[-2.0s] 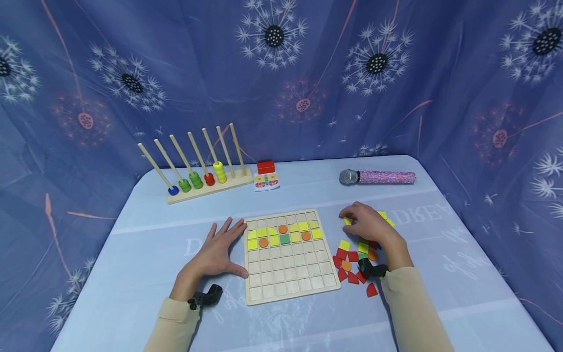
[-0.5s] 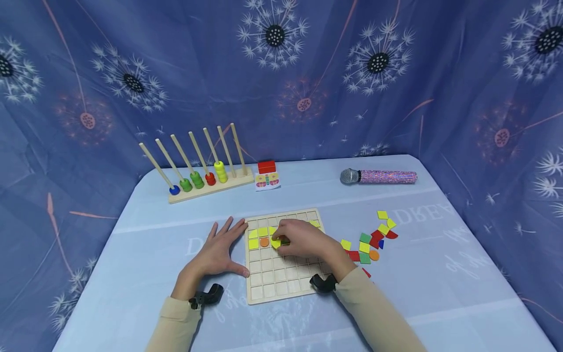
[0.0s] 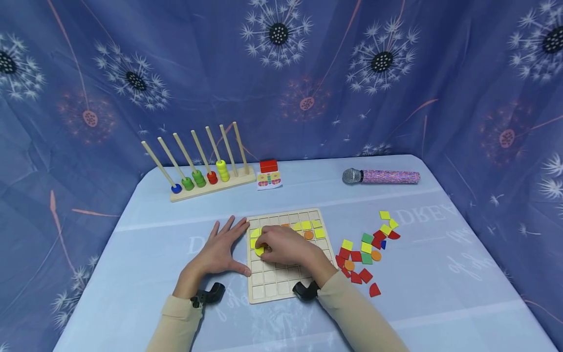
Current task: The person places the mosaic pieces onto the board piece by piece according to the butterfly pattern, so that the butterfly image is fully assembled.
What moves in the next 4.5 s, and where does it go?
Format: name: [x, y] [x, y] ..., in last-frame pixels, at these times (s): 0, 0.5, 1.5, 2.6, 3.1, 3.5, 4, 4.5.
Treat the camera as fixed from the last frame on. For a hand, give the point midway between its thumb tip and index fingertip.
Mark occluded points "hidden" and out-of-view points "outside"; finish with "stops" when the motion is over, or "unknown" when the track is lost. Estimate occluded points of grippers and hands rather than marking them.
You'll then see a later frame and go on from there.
yellow square tile: [347, 244] [347, 244] [347, 244] [347, 243] [343, 233] [339, 235] [308, 239] [280, 246]
right hand: [259, 256] [256, 256] [267, 251] [340, 247] [343, 238] [340, 238] [308, 243] [281, 248]

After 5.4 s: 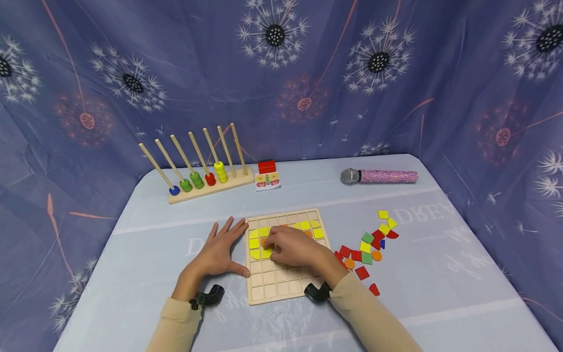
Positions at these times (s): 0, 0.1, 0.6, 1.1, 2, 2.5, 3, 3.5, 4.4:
yellow square tile: [365, 247] [365, 247] [365, 247] [365, 247] [365, 247] [367, 247] [354, 239] [320, 236] [282, 248]
right hand: [269, 254] [272, 253] [308, 246] [353, 247] [369, 251] [370, 251] [357, 245] [325, 240] [287, 251]

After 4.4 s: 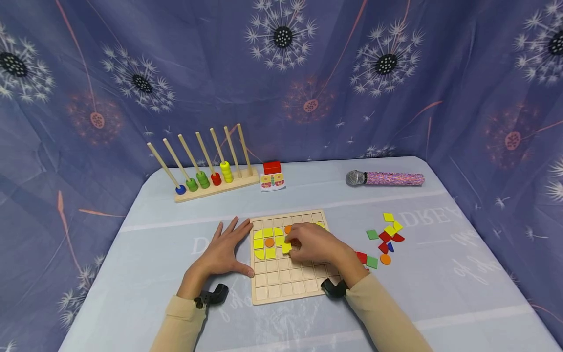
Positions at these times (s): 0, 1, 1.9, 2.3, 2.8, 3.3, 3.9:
green square tile: [372, 234] [372, 234] [373, 235] [373, 235] [364, 232] [329, 232] [299, 245]
right hand: [291, 252] [294, 249] [367, 233] [376, 238] [367, 236] [331, 235] [300, 249]

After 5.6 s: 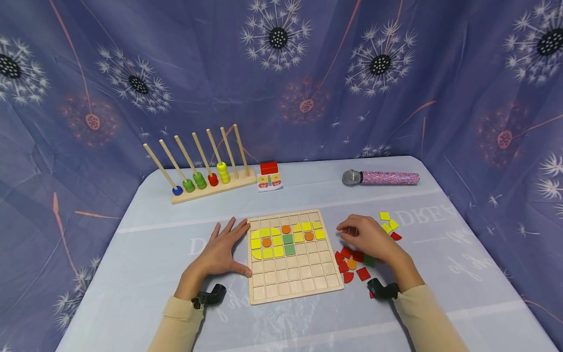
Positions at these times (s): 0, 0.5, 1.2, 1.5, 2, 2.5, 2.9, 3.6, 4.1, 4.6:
yellow square tile: [384, 216] [383, 216] [381, 217] [375, 217] [360, 218] [322, 232] [303, 243] [301, 248] stops
right hand: [340, 235] [375, 223] [385, 220] [379, 220] [361, 221] [325, 235] [303, 246] [301, 252] [306, 247] [348, 227]

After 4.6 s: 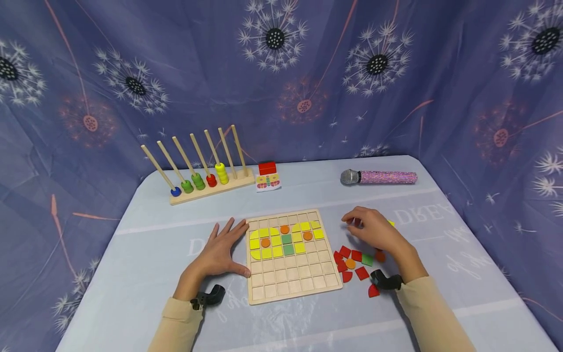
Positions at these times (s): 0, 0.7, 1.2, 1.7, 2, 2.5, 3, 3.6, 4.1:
yellow square tile: [383, 227] [384, 228] [380, 227] [376, 225] [366, 226] [348, 230] [330, 235] [312, 246] [311, 248]
right hand: [347, 226] [387, 228] [383, 229] [378, 227] [368, 229] [349, 234] [330, 240] [313, 249] [312, 249]

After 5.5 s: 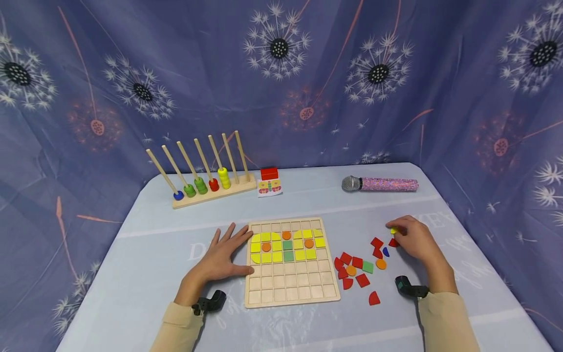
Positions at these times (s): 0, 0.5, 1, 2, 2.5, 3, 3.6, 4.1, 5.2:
yellow quarter-circle tile: [393, 232] [392, 232] [386, 229] [366, 229] [333, 247] [322, 253] [323, 251] [325, 246] [325, 246]
right hand: [395, 233] [396, 232] [388, 232] [365, 234] [332, 252] [320, 257] [323, 254] [345, 247] [347, 255]

